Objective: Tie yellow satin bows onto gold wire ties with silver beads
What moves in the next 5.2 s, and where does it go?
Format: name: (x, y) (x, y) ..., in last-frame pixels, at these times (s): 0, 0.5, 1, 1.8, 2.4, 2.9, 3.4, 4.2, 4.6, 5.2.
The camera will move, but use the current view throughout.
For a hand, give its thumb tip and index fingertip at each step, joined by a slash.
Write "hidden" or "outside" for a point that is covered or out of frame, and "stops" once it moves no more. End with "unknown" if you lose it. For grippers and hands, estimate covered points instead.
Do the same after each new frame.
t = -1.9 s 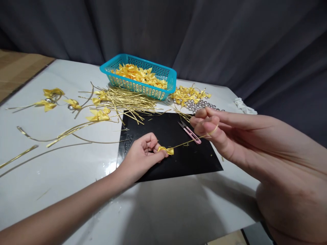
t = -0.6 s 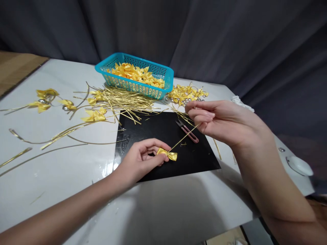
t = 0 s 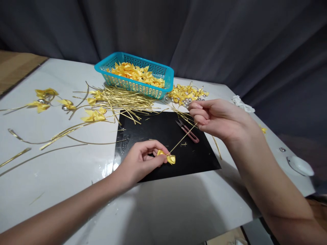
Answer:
pink thread snips: (188, 132) (188, 132) (188, 132) (189, 126) (190, 137) (187, 154) (184, 155) (182, 156) stops
length of thin gold string: (183, 138) (183, 140) (167, 131) (166, 142) (166, 143) (169, 145) stops
left hand: (170, 157)/(170, 157) (170, 159)/(167, 162) (172, 153)/(169, 159) (169, 149)/(167, 147) (171, 155)/(168, 140) (175, 163)/(172, 143) stops
right hand: (192, 109)/(204, 102) (188, 107)/(203, 105) (174, 101)/(175, 104) (190, 126)/(192, 131) (187, 133)/(187, 147) (183, 152)/(189, 169) (181, 156)/(191, 172) (179, 156)/(189, 170) (178, 157)/(189, 168) (177, 157)/(189, 168)

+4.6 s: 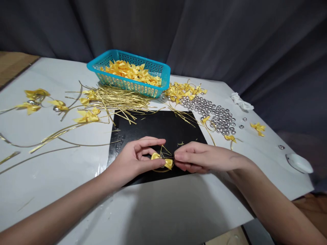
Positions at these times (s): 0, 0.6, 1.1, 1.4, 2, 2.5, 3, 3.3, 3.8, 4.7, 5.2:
yellow satin bow with silver bead: (162, 161) (162, 162) (162, 162) (162, 163) (163, 163) (163, 161) (163, 151) (163, 155) (163, 157) (169, 148) (172, 153)
pink thread snips: (175, 159) (174, 159) (173, 160) (173, 160) (180, 152) (180, 131) stops
length of thin gold string: (162, 146) (163, 147) (164, 148) (164, 148) (164, 146) (163, 141) (161, 138) (163, 145) (167, 138) (163, 137) (163, 137)
left hand: (168, 162)/(166, 143) (169, 163)/(167, 144) (169, 164)/(168, 145) (169, 165)/(168, 146) (168, 165)/(166, 143) (167, 163)/(165, 138) (162, 154)/(158, 136) (160, 158)/(158, 141) (161, 155)/(157, 137) (157, 156)/(156, 150) (168, 161)/(170, 161)
right hand: (172, 159)/(184, 170) (171, 159)/(184, 170) (170, 159)/(184, 168) (169, 159)/(183, 168) (175, 149)/(187, 162) (168, 145)/(171, 147) (164, 153)/(167, 147) (166, 147)/(170, 147) (170, 139)/(170, 137) (168, 145)/(172, 141) (169, 145)/(169, 147)

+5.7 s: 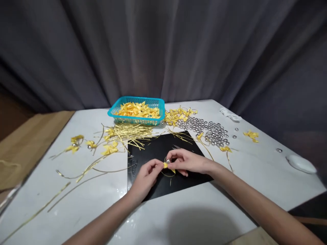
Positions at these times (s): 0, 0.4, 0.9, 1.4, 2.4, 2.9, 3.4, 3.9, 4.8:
yellow satin bow with silver bead: (169, 165) (166, 163) (156, 120) (160, 116) (162, 121) (173, 118) (178, 124) stops
left hand: (166, 164)/(166, 169) (158, 156)/(156, 158) (152, 108)/(147, 102) (161, 113)/(159, 113) (163, 116)/(153, 114) (170, 118)/(159, 112) (175, 121)/(165, 111) (175, 123)/(162, 115) (176, 122)/(161, 116)
right hand: (165, 167)/(168, 164) (162, 162)/(166, 160) (154, 123)/(159, 140) (161, 114)/(160, 132) (164, 127)/(169, 135) (178, 119)/(183, 133) (182, 129)/(186, 139) (182, 131)/(187, 141) (179, 134)/(187, 141)

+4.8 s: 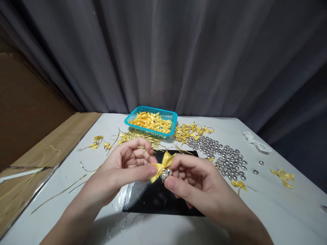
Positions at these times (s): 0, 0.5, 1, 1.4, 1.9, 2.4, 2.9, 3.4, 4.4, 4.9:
yellow satin bow with silver bead: (162, 167) (162, 170) (163, 169) (162, 168) (163, 167) (163, 167) (163, 166) (163, 166) (162, 161) (161, 155)
left hand: (161, 166)/(152, 154) (160, 169)/(150, 155) (162, 169)/(150, 157) (161, 170)/(149, 156) (160, 167)/(149, 156) (161, 168)/(150, 156) (162, 166)/(150, 155) (161, 166)/(151, 155) (160, 160)/(150, 151) (161, 156)/(153, 145)
right hand: (160, 178)/(169, 183) (163, 179)/(171, 183) (160, 178)/(166, 186) (161, 177)/(170, 183) (161, 180)/(169, 183) (162, 178)/(168, 184) (163, 176)/(169, 181) (162, 181)/(165, 183) (158, 176)/(164, 180) (158, 161)/(159, 172)

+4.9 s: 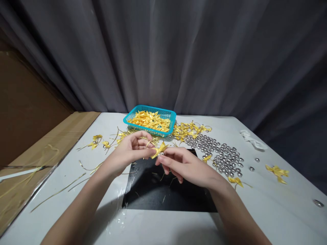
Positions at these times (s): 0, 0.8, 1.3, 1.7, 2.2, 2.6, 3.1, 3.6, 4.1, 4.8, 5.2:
yellow satin bow with silver bead: (159, 151) (157, 150) (158, 152) (158, 153) (155, 149) (156, 151) (166, 142) (182, 135) (174, 143) stops
left hand: (159, 153)/(151, 142) (155, 150)/(152, 142) (155, 152)/(152, 143) (155, 154)/(151, 144) (153, 150)/(150, 142) (153, 150)/(150, 143) (154, 143)/(151, 140) (149, 136)/(146, 137) (140, 158)/(140, 157) (164, 174)/(161, 176) (161, 173)/(159, 175)
right hand: (157, 158)/(158, 168) (157, 154)/(159, 161) (158, 156)/(161, 162) (159, 157)/(164, 164) (161, 157)/(160, 156) (156, 155)/(159, 162) (168, 145)/(170, 150) (184, 129)/(186, 131) (188, 163)/(190, 165) (174, 176)/(171, 170) (170, 174)/(167, 178)

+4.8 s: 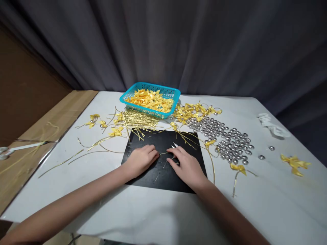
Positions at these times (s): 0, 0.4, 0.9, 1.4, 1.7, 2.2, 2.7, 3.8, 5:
length of thin gold string: (163, 154) (160, 156) (119, 152) (1, 160) outside outside outside outside (6, 155)
left hand: (159, 155)/(156, 157) (153, 155)/(153, 156) (80, 157)/(87, 157) outside outside outside outside outside outside
right hand: (170, 158)/(167, 152) (164, 156)/(161, 159) (132, 147)/(130, 153) (15, 150)/(16, 153) outside outside outside/(3, 156) stops

